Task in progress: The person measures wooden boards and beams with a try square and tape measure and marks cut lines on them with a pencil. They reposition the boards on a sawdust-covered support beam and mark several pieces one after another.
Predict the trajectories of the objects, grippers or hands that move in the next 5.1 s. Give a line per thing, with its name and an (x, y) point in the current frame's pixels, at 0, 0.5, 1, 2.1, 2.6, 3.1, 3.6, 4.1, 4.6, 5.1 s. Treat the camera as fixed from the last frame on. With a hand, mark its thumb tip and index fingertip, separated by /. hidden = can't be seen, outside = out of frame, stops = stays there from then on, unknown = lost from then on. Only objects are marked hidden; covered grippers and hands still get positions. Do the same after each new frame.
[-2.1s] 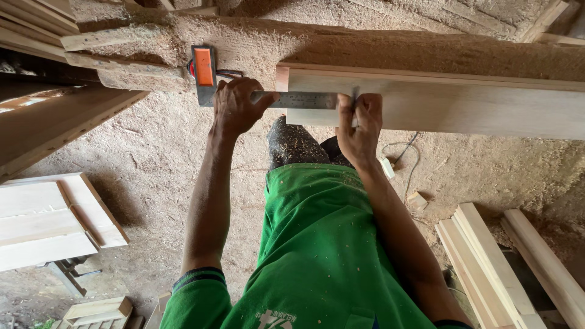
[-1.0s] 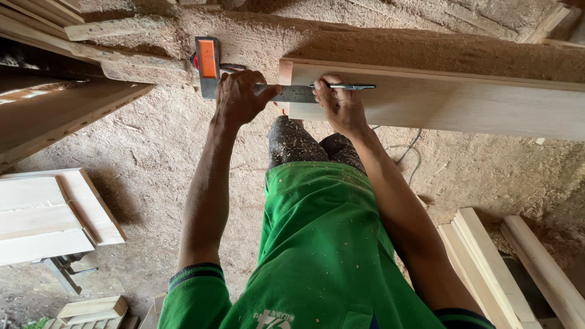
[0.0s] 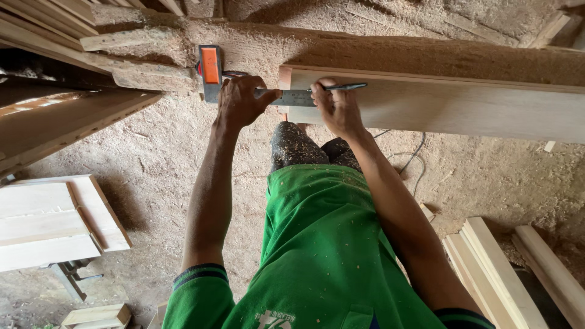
steel try square with orange handle: (274, 97) (293, 155) (342, 118) (317, 106) (314, 109) (301, 109) (293, 99) (286, 108) (281, 115) (282, 116)
black pencil: (340, 88) (318, 161) (397, 127) (410, 128) (392, 118) (344, 105) (277, 120) (265, 149) (318, 98) (317, 100)
left hand: (280, 93)/(264, 90) (284, 145)/(283, 141) (327, 145)/(333, 142) (326, 139)/(329, 132) (322, 142)/(323, 132) (311, 142)/(312, 132) (304, 137)/(303, 134) (303, 139)/(295, 137) (290, 144)/(293, 136) (292, 146)/(293, 137)
right hand: (314, 85)/(312, 85) (296, 155)/(307, 150) (374, 118)/(370, 103) (382, 134)/(372, 122) (360, 128)/(353, 116) (320, 118)/(314, 108) (275, 138)/(283, 133) (263, 166)/(270, 158) (305, 102)/(302, 105) (303, 104)/(300, 108)

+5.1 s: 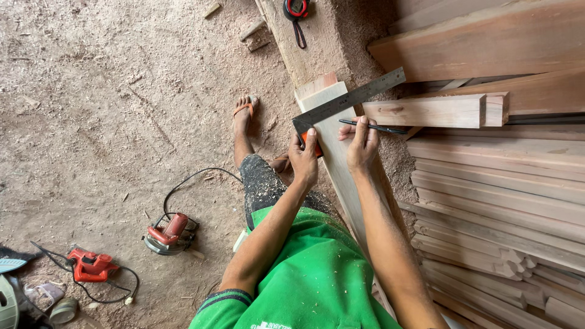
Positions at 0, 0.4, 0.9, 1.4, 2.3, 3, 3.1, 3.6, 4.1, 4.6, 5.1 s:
steel try square with orange handle: (333, 107) (332, 107) (344, 100) (348, 98) (356, 309) outside outside outside outside outside outside
black pencil: (371, 126) (369, 125) (317, 103) (293, 105) outside outside outside outside outside outside outside
left hand: (311, 130)/(314, 128) (310, 129)/(313, 127) (314, 128)/(310, 126) (321, 125)/(321, 118) outside outside outside outside outside stops
right hand: (365, 117)/(352, 117) (364, 116)/(351, 117) (313, 95)/(309, 103) (282, 109)/(284, 112) (339, 328)/(331, 319) outside outside outside outside outside outside

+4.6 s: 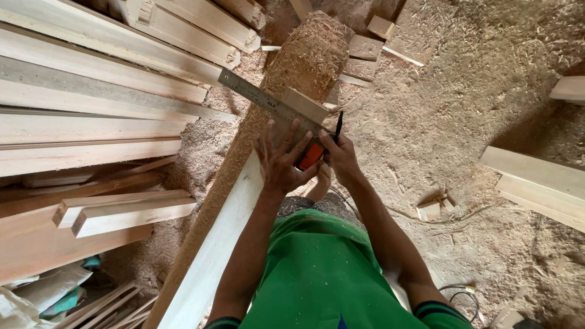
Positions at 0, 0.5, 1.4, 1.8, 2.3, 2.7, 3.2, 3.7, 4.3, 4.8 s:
steel try square with orange handle: (285, 112) (287, 113) (287, 113) (285, 112) (288, 109) (288, 111) (287, 108) (290, 111) (271, 232) outside
black pencil: (338, 127) (350, 109) (287, 69) (335, 127) (341, 121) (341, 122) (323, 83) (359, 128) (316, 264) outside
left hand: (320, 162)/(311, 134) (319, 161)/(311, 132) (320, 162)/(310, 135) (323, 158)/(313, 133) (326, 156)/(316, 131) (325, 158)/(316, 131) (321, 159)/(314, 129) (320, 162)/(311, 134) (277, 305)/(276, 299) outside
right hand: (324, 133)/(323, 144) (344, 114)/(334, 121) (280, 72)/(275, 80) (326, 129)/(327, 132) (327, 125)/(324, 128) (326, 126)/(324, 130) (306, 85)/(300, 90) (352, 138)/(344, 142) (302, 276)/(303, 275) outside

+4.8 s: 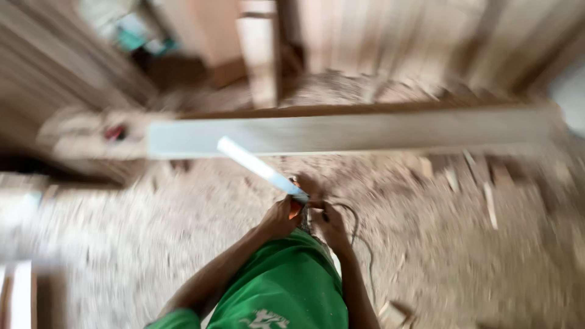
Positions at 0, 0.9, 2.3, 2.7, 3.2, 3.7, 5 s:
steel try square with orange handle: (272, 176) (125, 114) (135, 117) stops
black pencil: (324, 215) (193, 170) (308, 120) (313, 140) (357, 137) (388, 145) (387, 144)
red and black tape measure: (115, 133) (115, 133) (105, 172) (166, 158) (201, 146) (222, 143) (228, 142)
left hand: (302, 215)/(296, 197) (120, 128)/(114, 121) (113, 149)/(113, 146) (179, 151)/(176, 148) (221, 145)/(216, 142) (249, 146)/(243, 143) (245, 141)/(240, 140)
right hand: (314, 211)/(310, 206) (187, 175)/(198, 175) (300, 120)/(301, 127) (303, 139)/(293, 148) (354, 136)/(350, 148) (382, 142)/(385, 146) (384, 131)/(396, 130)

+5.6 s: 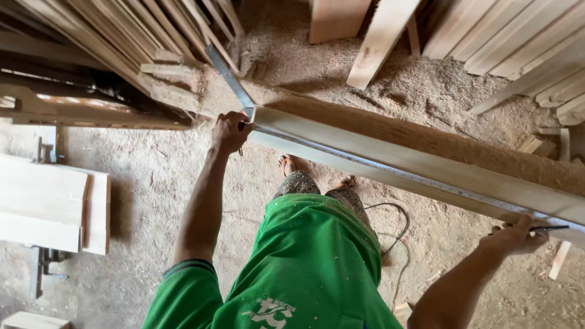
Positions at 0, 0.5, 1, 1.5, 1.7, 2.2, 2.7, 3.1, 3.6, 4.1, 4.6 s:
steel try square with orange handle: (236, 87) (236, 87) (236, 87) (236, 87) (236, 87) (236, 87) (236, 87) (226, 81) (211, 77) (221, 77) (254, 107)
black pencil: (547, 228) (533, 226) (531, 224) (525, 211) (482, 192) (351, 154) (314, 162) (302, 153) (313, 152) (311, 163) (317, 125)
red and black tape measure: (240, 126) (259, 128) (265, 126) (261, 132) (257, 146) (231, 126) (225, 98) (216, 108) (216, 108) (216, 108) hidden
left hand: (255, 126)/(248, 121) (247, 125)/(244, 124) (246, 123)/(243, 123) (243, 128)/(240, 129) (230, 143)/(231, 140) (206, 116)/(204, 107) (203, 82)/(188, 61) (225, 109)/(216, 91) (192, 103)/(187, 82) (206, 112)/(200, 87) (262, 130)/(247, 123)
right hand: (530, 211)/(540, 217) (524, 205)/(533, 217) (515, 207)/(530, 217) (507, 199)/(515, 217) (467, 183)/(460, 192) (343, 157)/(341, 171) (303, 167)/(306, 173) (293, 159)/(298, 164) (306, 162)/(312, 163) (304, 171)/(312, 173) (319, 140)/(318, 130)

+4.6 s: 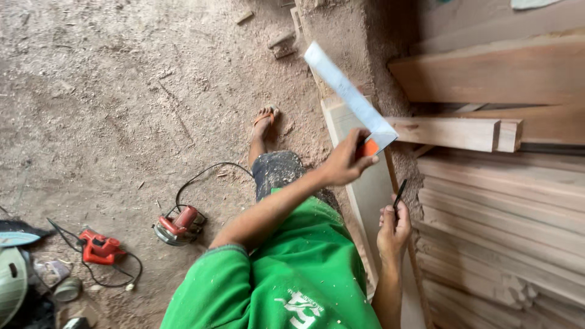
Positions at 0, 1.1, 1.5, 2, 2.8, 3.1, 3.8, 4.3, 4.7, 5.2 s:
steel try square with orange handle: (362, 108) (349, 145) (350, 141) (362, 161) (358, 162) (358, 163) (348, 165) (318, 158) (309, 127) hidden
black pencil: (399, 194) (320, 194) (303, 166) (332, 145) (336, 139) (338, 139) (338, 141) (323, 144) (312, 146) hidden
long pale wooden board: (382, 242) (382, 242) (382, 242) (382, 242) (393, 232) (394, 230) (384, 230) (372, 257) (366, 251) (366, 251)
left hand: (377, 159)/(368, 133) (316, 184)/(335, 172) (309, 163)/(322, 165) (336, 147)/(339, 150) (339, 143)/(341, 154) (340, 143)/(342, 152) (342, 144)/(343, 156) (328, 142)/(337, 148) (337, 141)/(327, 143) unknown
right hand: (389, 206)/(392, 194) (350, 170)/(354, 174) (340, 166)/(347, 170) (344, 184)/(353, 180) (372, 160)/(372, 155) (373, 159)/(374, 152) (372, 167)/(375, 159) (374, 164)/(376, 152) (414, 257)/(423, 259) outside

